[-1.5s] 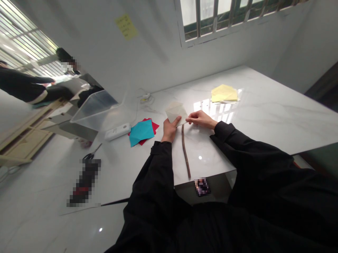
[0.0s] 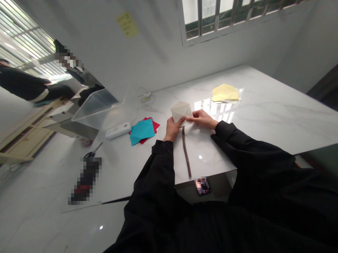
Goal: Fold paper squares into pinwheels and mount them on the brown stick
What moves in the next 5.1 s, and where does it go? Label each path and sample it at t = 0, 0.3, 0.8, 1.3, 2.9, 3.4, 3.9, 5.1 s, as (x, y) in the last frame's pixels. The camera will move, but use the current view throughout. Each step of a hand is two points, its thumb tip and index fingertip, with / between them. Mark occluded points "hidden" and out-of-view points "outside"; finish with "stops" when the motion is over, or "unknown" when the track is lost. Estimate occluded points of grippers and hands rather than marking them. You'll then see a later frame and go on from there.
cream paper envelope: (182, 112) (184, 110) (186, 112) (191, 108) (187, 119) stops
left hand: (186, 116)/(183, 116) (187, 118)/(184, 117) (190, 121)/(186, 119) (188, 118)/(185, 120) (185, 116)/(180, 110) (186, 117)/(182, 113) stops
right hand: (185, 119)/(190, 121) (186, 117)/(190, 119) (186, 117)/(189, 119) (189, 111)/(190, 113) (186, 122)/(188, 122) unknown

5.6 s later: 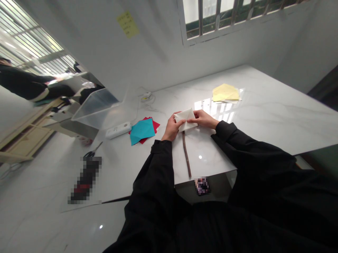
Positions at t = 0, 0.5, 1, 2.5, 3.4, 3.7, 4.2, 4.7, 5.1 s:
cream paper envelope: (186, 119) (186, 119) (187, 118) (190, 122) (192, 125) (191, 123) (182, 116) stops
left hand: (186, 120)/(182, 113) (188, 121)/(183, 112) (189, 121)/(184, 114) (190, 122)/(187, 114) (193, 127)/(186, 111) (192, 124)/(185, 110) (183, 117)/(181, 114) stops
right hand: (186, 121)/(185, 119) (186, 119)/(187, 119) (186, 118)/(187, 119) (188, 113)/(189, 118) (186, 114)/(187, 116) (188, 109)/(188, 112) (209, 106)/(210, 104) (209, 106)/(208, 105) (206, 106)/(206, 105)

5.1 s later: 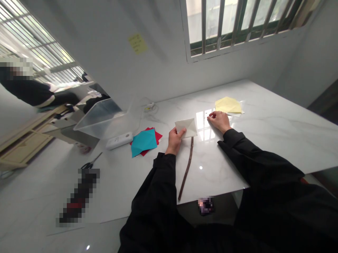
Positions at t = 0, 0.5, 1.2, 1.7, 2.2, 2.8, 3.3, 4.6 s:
right hand: (209, 117)/(209, 117) (205, 118)/(206, 116) (204, 119)/(202, 118) (204, 119)/(203, 119) (202, 119)/(201, 119) (197, 118)/(199, 118) (192, 122)/(193, 121) (188, 128)/(189, 128)

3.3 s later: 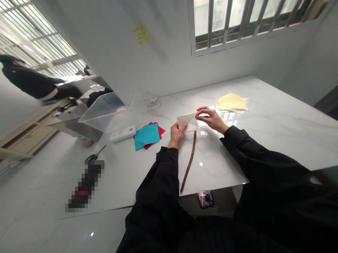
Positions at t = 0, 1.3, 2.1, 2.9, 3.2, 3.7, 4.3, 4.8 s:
cream paper envelope: (187, 123) (191, 124) (190, 123) (191, 123) (191, 123) (191, 124) (191, 122) (196, 119)
right hand: (195, 118)/(196, 117) (191, 124)/(191, 124) (190, 123)/(191, 113) (189, 123)/(193, 115) (190, 123)/(193, 116) (191, 123)/(194, 115) (190, 123)/(190, 119) (194, 119)/(195, 119)

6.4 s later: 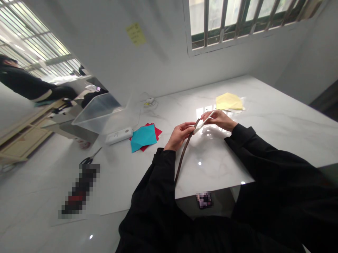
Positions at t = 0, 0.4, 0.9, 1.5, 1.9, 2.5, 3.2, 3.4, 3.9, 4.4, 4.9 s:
cream paper envelope: (204, 122) (204, 122) (205, 122) (205, 122) (205, 122) (203, 119) (202, 117) (202, 116) (203, 115) (201, 115) (196, 111)
brown stick: (183, 151) (184, 152) (184, 151) (184, 151) (185, 151) (202, 160) (195, 157) (195, 157) (194, 154) (189, 151) (185, 148)
left hand: (196, 128)/(196, 124) (197, 130)/(198, 125) (198, 130)/(198, 125) (198, 130)/(199, 125) (197, 130)/(198, 124) (198, 132)/(198, 124) (202, 134)/(200, 123) (202, 134)/(199, 124) (201, 133)/(197, 126) (197, 130)/(195, 124) (193, 126)/(191, 121)
right hand: (203, 124)/(204, 121) (203, 123)/(204, 121) (203, 123)/(204, 121) (204, 122)/(205, 120) (204, 121)/(205, 120) (202, 120)/(200, 117) (201, 117)/(202, 113) (201, 117)/(201, 113) (201, 115)/(202, 111) (210, 107)/(208, 102) (211, 119)/(207, 121)

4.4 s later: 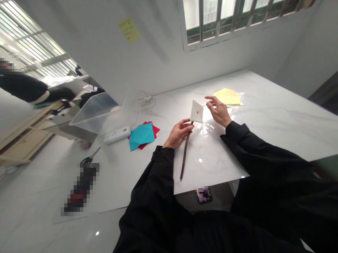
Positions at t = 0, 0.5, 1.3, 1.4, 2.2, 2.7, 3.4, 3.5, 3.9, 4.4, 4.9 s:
cream paper envelope: (197, 112) (193, 108) (189, 106) (189, 106) (188, 105) (196, 110) (194, 108) (194, 108) (191, 108) stops
brown stick: (185, 148) (182, 145) (180, 142) (180, 142) (180, 141) (180, 145) (179, 144) (179, 143) stops
small metal thumbtack: (198, 112) (193, 109) (190, 106) (189, 106) (188, 106) (197, 110) (195, 109) (194, 108) (192, 108) stops
left hand: (194, 127)/(192, 121) (189, 123)/(188, 118) (186, 120)/(184, 117) (186, 120)/(184, 117) (185, 120)/(183, 117) (190, 124)/(188, 120) (189, 123)/(187, 120) (188, 123)/(186, 119) (187, 122)/(185, 118) stops
right hand: (206, 103)/(205, 98) (208, 115)/(204, 118) (203, 118)/(201, 122) (204, 117)/(201, 119) (202, 119)/(198, 119) (207, 114)/(203, 101) (207, 115)/(201, 105) (206, 115)/(201, 107) (207, 115)/(203, 115) (205, 116)/(203, 119) (199, 122)/(195, 122)

